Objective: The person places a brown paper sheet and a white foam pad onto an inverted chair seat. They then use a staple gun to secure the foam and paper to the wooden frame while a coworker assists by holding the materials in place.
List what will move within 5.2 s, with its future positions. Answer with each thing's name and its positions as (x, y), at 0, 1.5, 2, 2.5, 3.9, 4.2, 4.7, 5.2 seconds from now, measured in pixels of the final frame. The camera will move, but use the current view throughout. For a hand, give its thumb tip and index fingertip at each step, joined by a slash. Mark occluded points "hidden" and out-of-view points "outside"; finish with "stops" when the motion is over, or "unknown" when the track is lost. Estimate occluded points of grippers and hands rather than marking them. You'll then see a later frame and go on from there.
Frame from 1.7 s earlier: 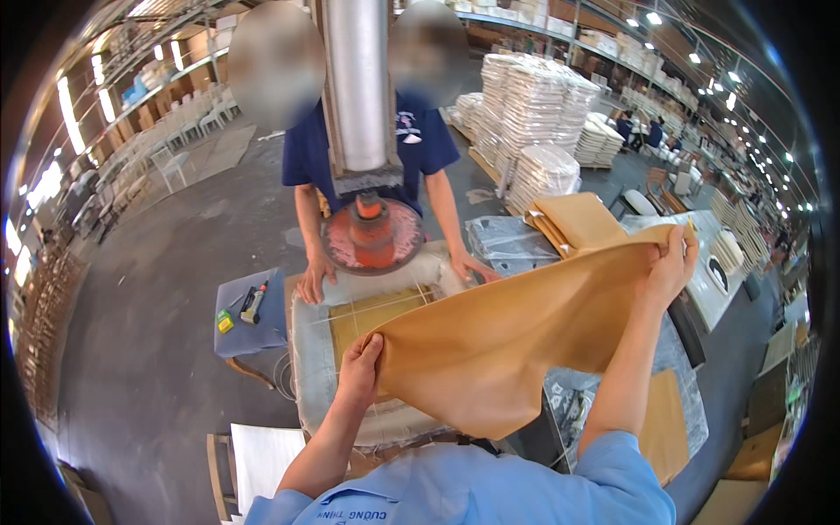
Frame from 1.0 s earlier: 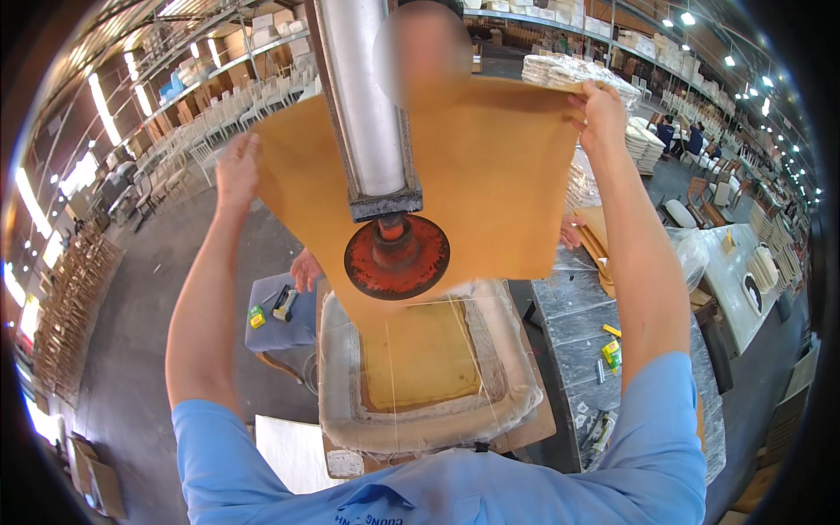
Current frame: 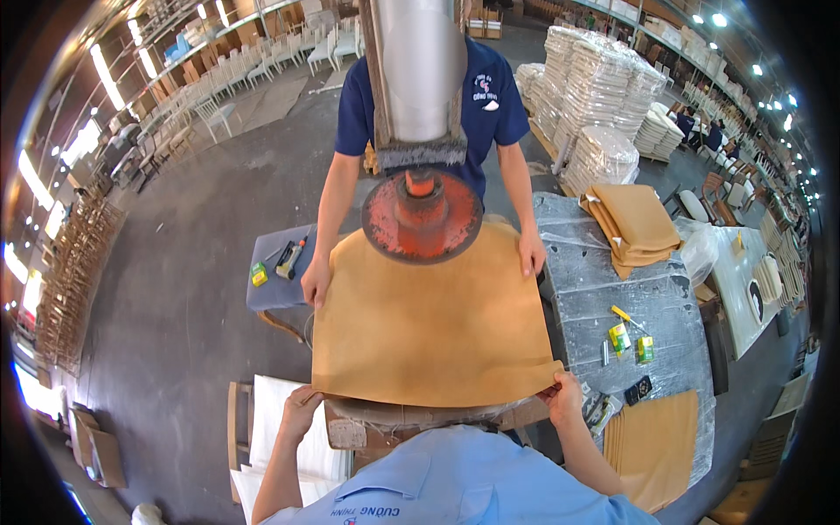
brown paper sheet: (430, 319) (425, 337) (418, 331) (421, 328) (404, 339) (427, 329) hidden hidden
white foam sheet: (269, 488) (269, 488) (269, 488) (269, 488) (269, 488) (269, 488) (269, 488) (276, 514)
left hand: (323, 394)/(325, 389) (422, 418)/(423, 395) (440, 423)/(444, 398) (441, 422)/(445, 396) (348, 488)/(341, 481) (338, 505)/(329, 505) (332, 492)/(308, 499) (310, 509)/(305, 507)
right hand: (558, 371)/(555, 369) (533, 392)/(542, 377) (482, 416)/(484, 394) (484, 415)/(483, 394) (450, 407)/(451, 393) (462, 405)/(465, 391) (458, 385)/(467, 366) (449, 373)/(456, 351)

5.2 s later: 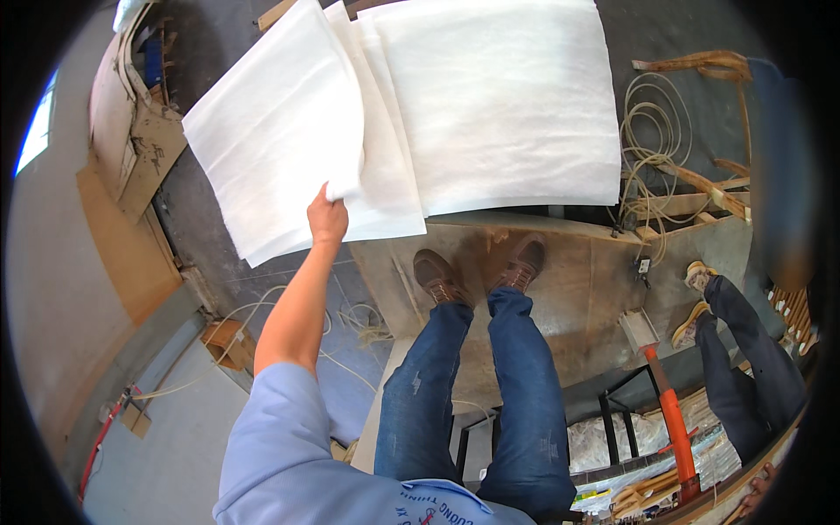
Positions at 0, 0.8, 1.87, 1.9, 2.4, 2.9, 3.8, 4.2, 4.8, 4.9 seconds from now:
brown paper sheet: hidden hidden (677, 510) (678, 510) outside outside stops
white foam sheet: (276, 131) (330, 164) (146, 12) (114, 27) hidden hidden hidden hidden hidden hidden
left hand: (335, 189)/(332, 174) (396, 231)/(389, 195) (142, 168)/(129, 121) (124, 185)/(114, 138) unknown
right hand: outside outside/(667, 524) outside outside (598, 521)/(609, 522) unknown

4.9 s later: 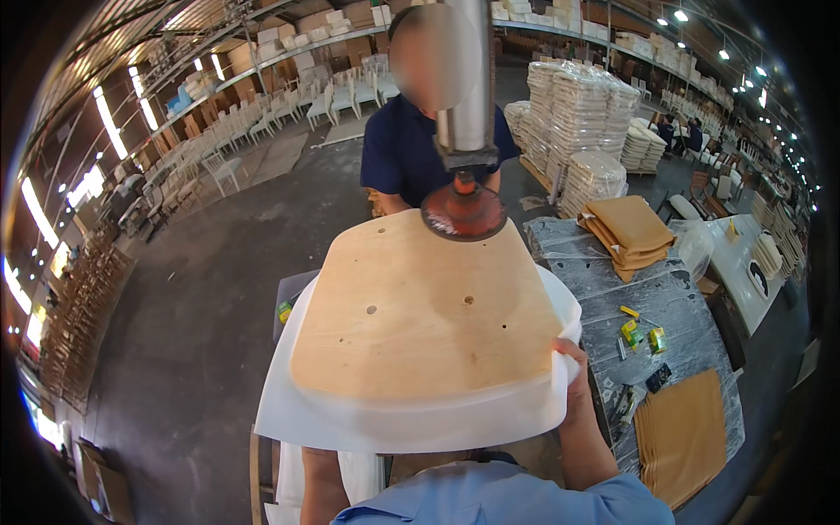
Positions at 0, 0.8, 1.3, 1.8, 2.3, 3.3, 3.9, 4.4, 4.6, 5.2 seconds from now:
white foam sheet: (420, 423) (455, 411) (473, 415) (466, 419) (476, 417) (467, 418) stops
plywood chair seat: (423, 308) (454, 307) (462, 323) (463, 330) (458, 331) stops
left hand: (282, 384)/(306, 361) (352, 373)/(359, 364) (374, 398)/(378, 390) (371, 388)/(375, 389) (390, 388)/(375, 387) (378, 402)/(358, 383) (350, 401)/(351, 394) (361, 383)/(366, 391) (361, 384)/(368, 393) (357, 377)/(364, 391)
right hand: (553, 340)/(533, 328) (556, 337)/(539, 331) (547, 341)/(544, 331) (541, 355)/(545, 342) (551, 354)/(554, 343) (541, 360)/(562, 341) (564, 340)/(559, 344) (555, 346)/(555, 356) (555, 350)/(556, 359) (553, 342)/(555, 352)

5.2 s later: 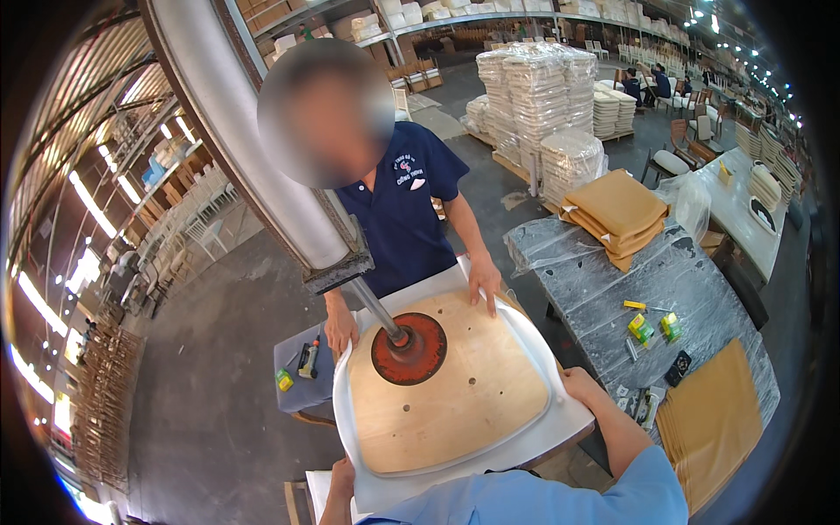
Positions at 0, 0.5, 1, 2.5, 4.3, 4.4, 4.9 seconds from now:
brown paper sheet: (511, 303) (511, 303) (511, 303) (511, 303) (511, 303) (511, 303) (454, 466)
left hand: (353, 444)/(365, 454) (355, 446)/(365, 452) (355, 443)/(367, 452) (421, 433)/(410, 408) (416, 429)/(410, 410) (402, 433)/(401, 420) (481, 493)/(492, 491)
right hand: (552, 373)/(557, 380) (554, 374)/(558, 380) (547, 374)/(557, 381) (484, 405)/(480, 382) (488, 384)/(491, 375) (510, 372)/(511, 367) (574, 391)/(569, 387)

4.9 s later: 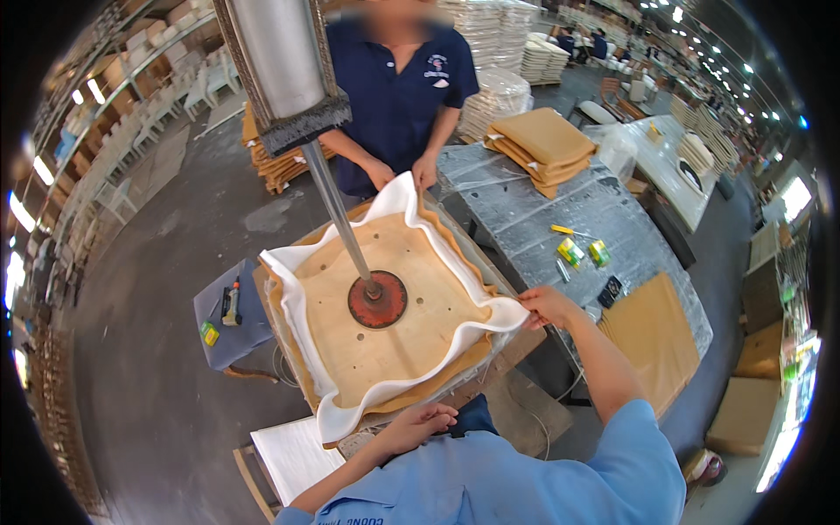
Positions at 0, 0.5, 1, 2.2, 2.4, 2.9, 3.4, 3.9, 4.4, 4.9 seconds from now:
brown paper sheet: (446, 375) (429, 398) (428, 397) (447, 385) (448, 380) (444, 375) (441, 382) (441, 378) (432, 384) (444, 376)
white foam sheet: (430, 373) (424, 376) (425, 377) (431, 381) (432, 378) (429, 374) (429, 381) (433, 371) (440, 369) (448, 364)
left hand: (447, 419)/(454, 415) (479, 357)/(500, 361) (472, 352)/(502, 346) (491, 329)/(510, 339) (494, 326)/(513, 337) (496, 309)/(511, 321) (361, 448)/(365, 444) (359, 441)/(359, 435) (361, 406)/(380, 437) (370, 403)/(383, 439)
right hand: (516, 304)/(509, 302) (498, 346)/(500, 351) (505, 353)/(510, 359) (494, 333)/(503, 344) (490, 328)/(499, 342) (498, 312)/(506, 326) (505, 315)/(512, 326) (511, 294)/(516, 307) (395, 426)/(398, 434) (386, 418)/(384, 430)

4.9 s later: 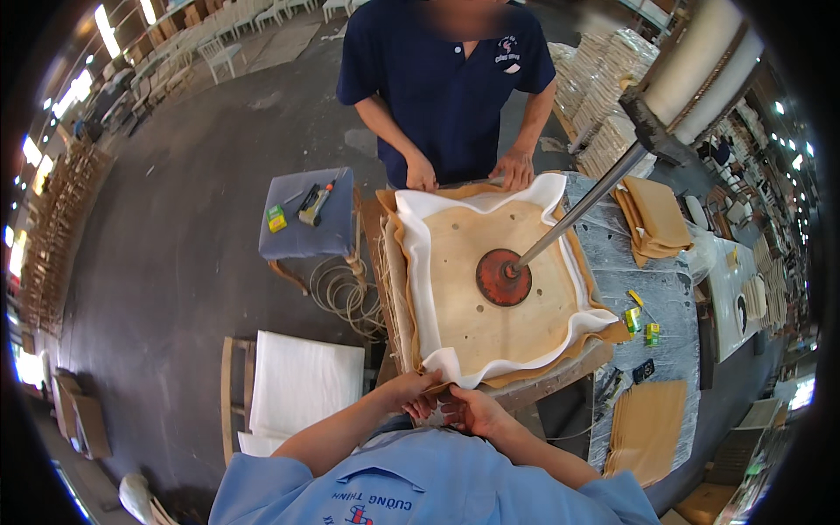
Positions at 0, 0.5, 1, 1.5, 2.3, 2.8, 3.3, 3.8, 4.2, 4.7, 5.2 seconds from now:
brown paper sheet: (532, 373) (521, 378) (519, 383) (518, 383) (513, 379) (513, 379) (515, 369) (515, 369) (515, 373) (523, 375) (530, 369)
left hand: (443, 367)/(434, 405) (435, 378)/(430, 400) (426, 383)/(431, 392) (424, 377)/(434, 390) (429, 402)/(433, 424) (489, 392)/(493, 407) (473, 374)/(490, 390) (472, 367)/(485, 384) (469, 368)/(480, 388) (471, 370)/(484, 388) (502, 361)/(522, 382)
right hand: (450, 387)/(441, 397) (440, 383)/(433, 390) (432, 378)/(425, 394) (435, 375)/(428, 396) (502, 389)/(491, 403) (525, 363)/(513, 374) (514, 353)/(505, 387) (507, 357)/(502, 381) (512, 361)/(504, 379) (539, 368)/(528, 391) (556, 342)/(553, 368)

